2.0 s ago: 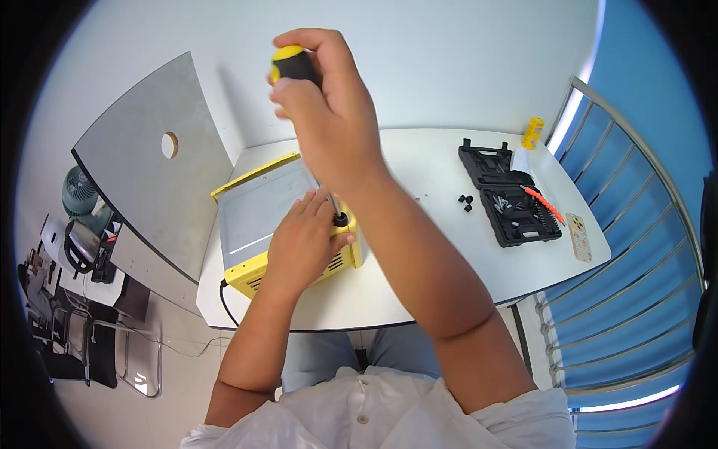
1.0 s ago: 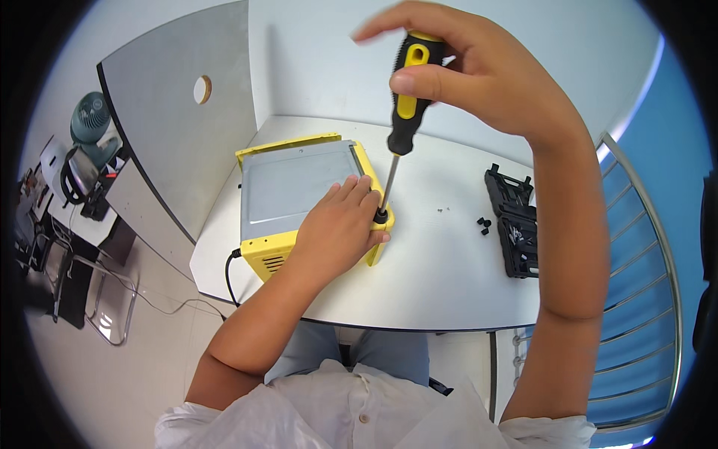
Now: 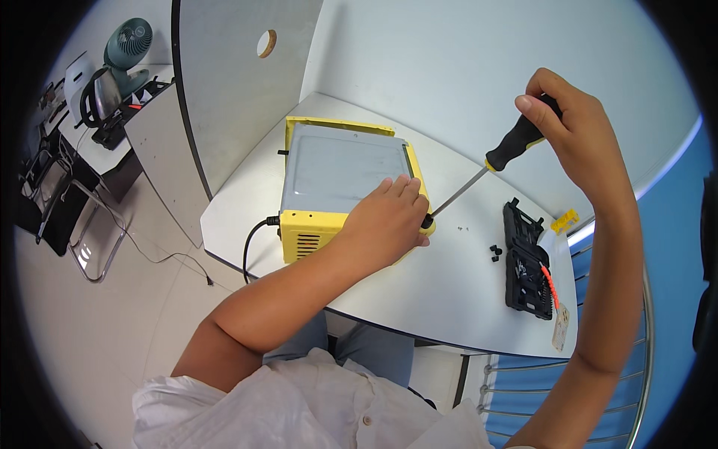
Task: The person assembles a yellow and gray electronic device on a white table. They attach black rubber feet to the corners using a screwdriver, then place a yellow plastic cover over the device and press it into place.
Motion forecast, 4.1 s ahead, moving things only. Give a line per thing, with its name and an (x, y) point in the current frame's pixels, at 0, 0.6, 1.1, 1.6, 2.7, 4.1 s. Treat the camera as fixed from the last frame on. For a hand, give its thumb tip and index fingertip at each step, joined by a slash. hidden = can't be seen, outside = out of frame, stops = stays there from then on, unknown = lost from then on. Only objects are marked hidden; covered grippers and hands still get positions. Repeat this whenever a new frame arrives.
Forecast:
black and yellow screwdriver: (500, 157) (489, 158) (532, 141) (526, 287) (453, 299) (523, 323)
black rubber foot: (494, 248) (494, 248) (494, 248) (493, 246) hidden (413, 293)
left hand: (420, 241)/(417, 202) (418, 240)/(416, 202) (415, 239)/(419, 200) (426, 220)/(431, 185) (434, 298)/(438, 297) (401, 294)/(419, 290)
right hand: (526, 103)/(531, 102) (502, 115)/(525, 98) (572, 68)/(555, 72) (495, 254)/(499, 247) (442, 308)/(447, 298) (612, 354)/(602, 326)

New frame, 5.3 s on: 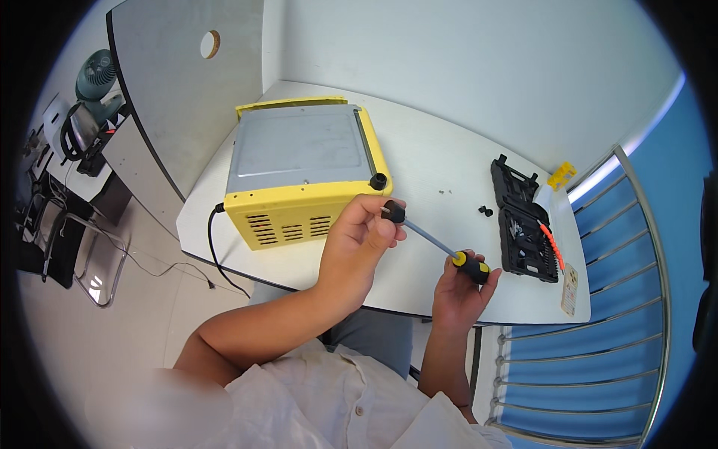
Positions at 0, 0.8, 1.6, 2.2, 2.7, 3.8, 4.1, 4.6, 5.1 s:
yellow and gray toaster oven: (305, 168) (305, 168) (308, 176) (297, 173) (302, 173) (307, 163) (304, 165) (294, 159) (289, 157)
black and yellow screwdriver: (458, 258) (456, 256) (496, 214) (477, 222) (480, 241) (458, 243) (456, 241) (461, 245) (461, 245)
black rubber foot: (393, 212) (397, 207) (453, 149) (424, 164) (431, 189) (417, 196) stops
left hand: (385, 219)/(395, 203) (398, 245)/(403, 229) (338, 135)/(315, 98) (338, 133)/(329, 104) (360, 131)/(326, 90) (363, 154)/(375, 137) (336, 166)/(367, 159) (288, 257)/(225, 201) (265, 214)/(223, 168)
right hand: (499, 271)/(483, 259) (498, 271)/(480, 259) (528, 236)/(513, 222) (513, 241)/(501, 232) (514, 264)/(504, 256) (471, 266)/(483, 253) (466, 265)/(480, 248) (408, 139)/(395, 131) (392, 158)/(366, 151)

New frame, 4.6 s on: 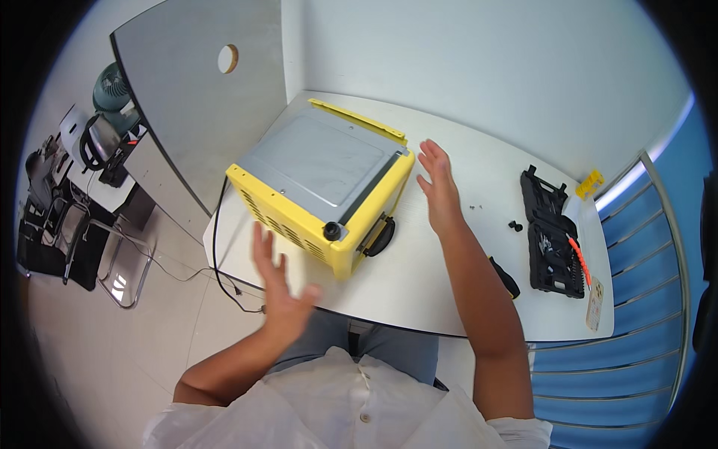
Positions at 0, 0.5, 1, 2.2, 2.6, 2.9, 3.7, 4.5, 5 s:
yellow and gray toaster oven: (323, 182) (318, 180) (305, 187) (294, 193) (295, 194) (302, 192) (301, 191) (312, 198) (288, 201)
left hand: (319, 284)/(253, 223) (295, 240)/(250, 188) (209, 187)/(212, 164) (312, 299)/(288, 240) (311, 275)/(289, 243) (312, 276)/(287, 246) (325, 296)/(290, 243) (246, 269)/(236, 234) (196, 254)/(197, 213)
right hand: (440, 156)/(426, 145) (424, 177)/(397, 167) (391, 218)/(426, 173) (391, 229)/(412, 164) (390, 228)/(410, 167) (387, 231)/(418, 175) (404, 223)/(405, 160) (390, 255)/(408, 182) (351, 290)/(365, 225)

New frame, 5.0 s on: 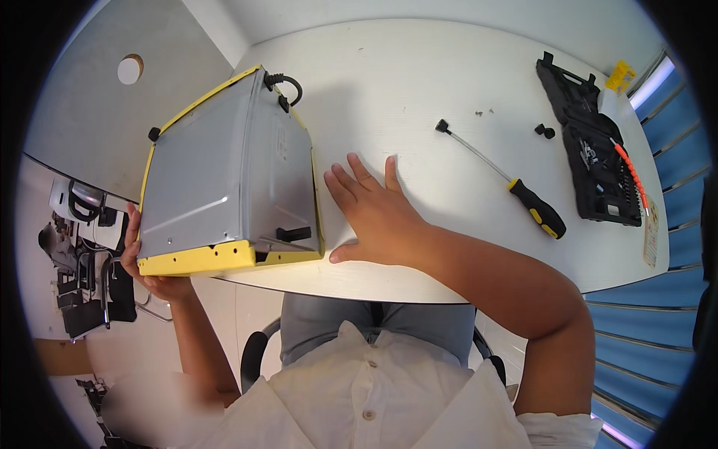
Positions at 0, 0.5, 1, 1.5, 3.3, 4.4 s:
yellow and gray toaster oven: (230, 180) (223, 184) (234, 180) (235, 184) (220, 221) (192, 234)
left hand: (146, 280)/(139, 237) (141, 279)/(132, 225) (135, 248)/(159, 196) (144, 249)/(175, 205) (117, 264)/(143, 233) (231, 325)/(210, 236)
right hand: (336, 259)/(333, 173) (328, 301)/(289, 193) (310, 314)/(343, 233) (290, 305)/(339, 232) (301, 293)/(264, 297) (403, 234)/(467, 150)

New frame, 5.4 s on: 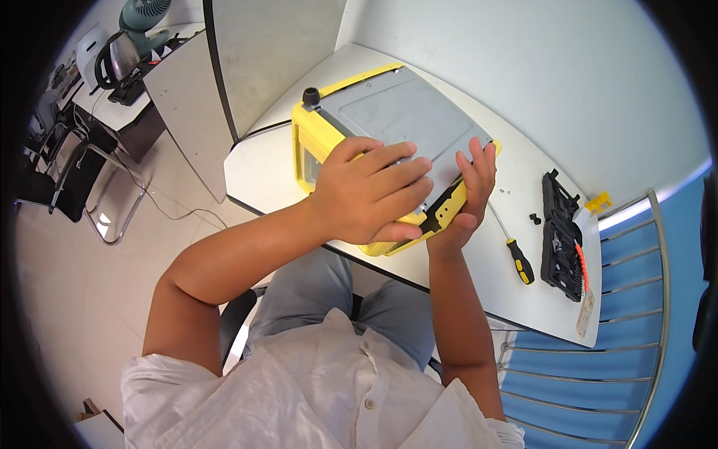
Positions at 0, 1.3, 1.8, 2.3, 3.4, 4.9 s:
yellow and gray toaster oven: (393, 152) (396, 123) (394, 122) (395, 115) (398, 106) (416, 99)
left hand: (426, 233)/(421, 180) (456, 147)/(433, 123) (454, 159)/(433, 123) (437, 137)/(432, 116) (434, 147)/(416, 102) (364, 41)/(359, 40)
right hand: (475, 224)/(457, 152) (441, 174)/(469, 149) (437, 163)/(463, 140) (424, 154)/(457, 133) (466, 123)/(449, 116) (511, 92)/(490, 92)

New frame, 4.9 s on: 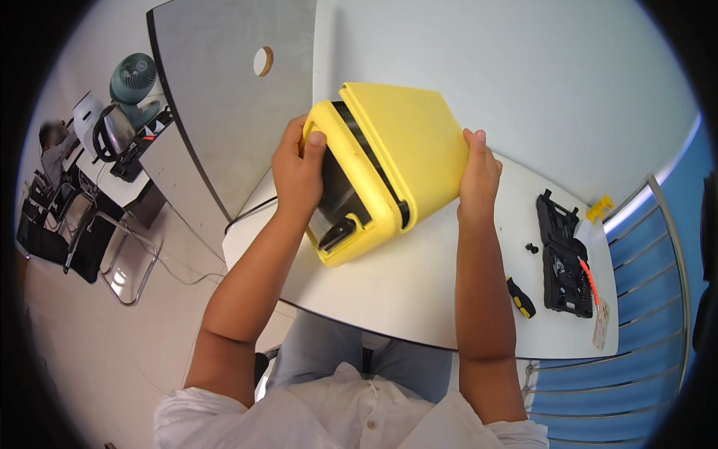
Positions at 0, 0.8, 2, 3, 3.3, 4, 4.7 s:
yellow and gray toaster oven: (384, 168) (354, 177) (356, 174) (351, 171) (356, 166) (360, 172) (379, 226)
left hand: (320, 127)/(321, 119) (286, 166)/(282, 130) (321, 206)/(283, 131) (303, 175)/(273, 130) (305, 137)/(287, 123) (322, 164)/(299, 121) (339, 261)/(320, 216)
right hand: (479, 136)/(461, 137) (425, 147)/(435, 134) (419, 138)/(425, 125) (412, 151)/(421, 133) (430, 144)/(426, 118) (434, 181)/(444, 135) (460, 274)/(491, 236)

